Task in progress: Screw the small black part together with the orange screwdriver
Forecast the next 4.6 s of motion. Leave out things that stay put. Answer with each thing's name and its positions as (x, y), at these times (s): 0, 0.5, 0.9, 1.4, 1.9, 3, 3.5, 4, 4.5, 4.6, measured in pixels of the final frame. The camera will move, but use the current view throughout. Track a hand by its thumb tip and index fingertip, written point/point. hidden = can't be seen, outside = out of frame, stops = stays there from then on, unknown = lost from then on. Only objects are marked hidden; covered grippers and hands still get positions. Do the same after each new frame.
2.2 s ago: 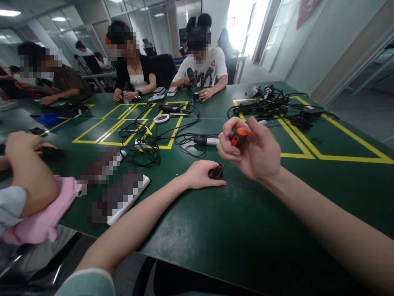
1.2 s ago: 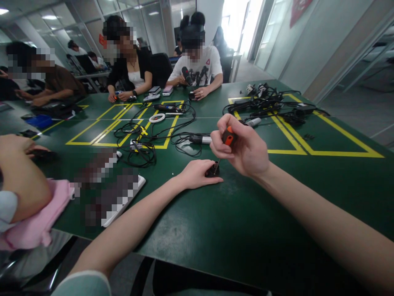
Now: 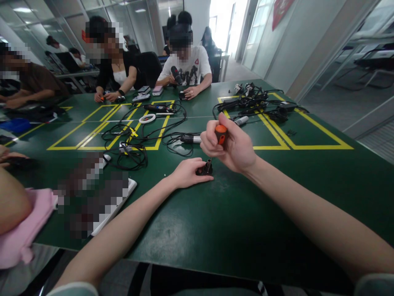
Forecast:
orange and black screwdriver: (220, 137) (221, 138) (226, 132) (215, 146) (217, 144) (221, 144) (224, 146) (213, 143) (234, 118) (224, 134)
right hand: (220, 104)/(215, 145) (226, 102)/(215, 145) (227, 100)/(221, 141) (204, 134)/(209, 147) (204, 144)/(216, 150) (212, 146)/(216, 144) (212, 145)/(215, 147) (211, 151)/(202, 146) (222, 121)/(219, 117) (214, 139)/(213, 138)

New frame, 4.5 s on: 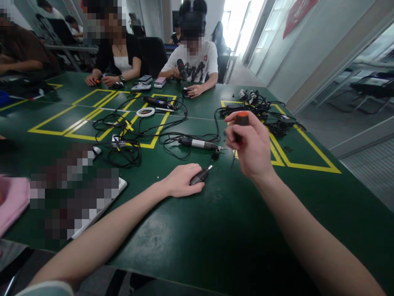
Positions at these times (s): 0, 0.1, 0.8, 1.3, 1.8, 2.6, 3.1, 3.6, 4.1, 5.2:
orange and black screwdriver: (239, 130) (226, 145) (213, 190) (214, 191) (214, 191) (218, 186) (227, 178) (240, 150) (227, 137) (218, 146)
small black part: (199, 177) (198, 179) (196, 188) (196, 189) (196, 188) (199, 182) (199, 171) (199, 175) stops
left hand: (203, 184)/(195, 182) (199, 186)/(192, 184) (197, 197)/(190, 191) (197, 197)/(190, 191) (197, 197)/(191, 191) (200, 188)/(195, 184) (204, 178)/(201, 169) (211, 188)/(197, 175) (201, 186)/(202, 179) (204, 184)/(200, 177)
right hand: (226, 131)/(223, 126) (215, 149)/(214, 147) (204, 193)/(202, 187) (206, 193)/(203, 189) (208, 194)/(203, 188) (214, 188)/(207, 178) (219, 177)/(213, 169) (224, 152)/(219, 146) (213, 132)/(207, 119) (202, 144)/(213, 143)

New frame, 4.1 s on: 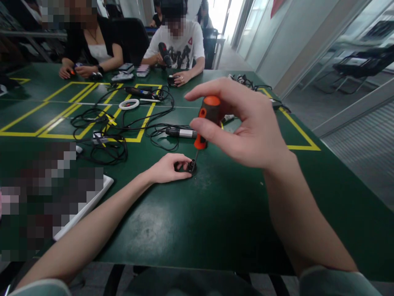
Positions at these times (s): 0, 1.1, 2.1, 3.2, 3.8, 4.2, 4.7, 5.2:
orange and black screwdriver: (206, 122) (202, 134) (200, 134) (205, 135) stops
right hand: (190, 117)/(184, 104) (185, 133)/(197, 131) (184, 135)/(191, 133) (191, 130)/(194, 132) (195, 139)/(190, 136) (192, 132)/(190, 134) (188, 128)/(195, 137) (190, 128)/(195, 134)

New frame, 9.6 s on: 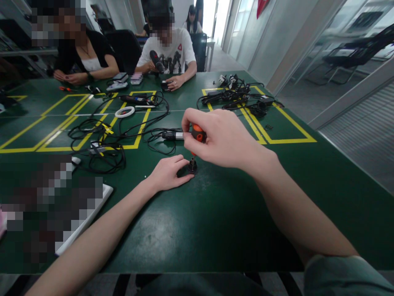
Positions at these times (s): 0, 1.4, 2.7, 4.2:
left hand: (192, 176)/(189, 168) (183, 166)/(171, 172) (182, 169)/(173, 174) (181, 168)/(175, 172)
right hand: (188, 136)/(183, 133) (180, 132)/(183, 131) (179, 134)/(184, 135) (186, 135)/(183, 133)

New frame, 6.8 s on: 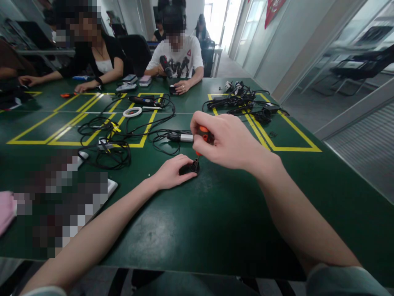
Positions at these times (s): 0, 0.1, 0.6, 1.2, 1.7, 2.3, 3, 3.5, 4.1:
left hand: (195, 174)/(196, 167) (195, 174)/(196, 166) (197, 173)/(197, 167) (194, 173)/(193, 163) (195, 174)/(193, 168) (194, 173)/(189, 172) (194, 173)/(192, 170) (196, 175)/(191, 172) (196, 177)/(189, 174)
right hand: (192, 139)/(191, 137) (188, 137)/(193, 138) (188, 134)/(194, 137) (191, 132)/(192, 135) (184, 133)/(189, 136) (189, 134)/(190, 136) (194, 138)/(192, 137) (197, 140)/(197, 140) (192, 135)/(201, 141)

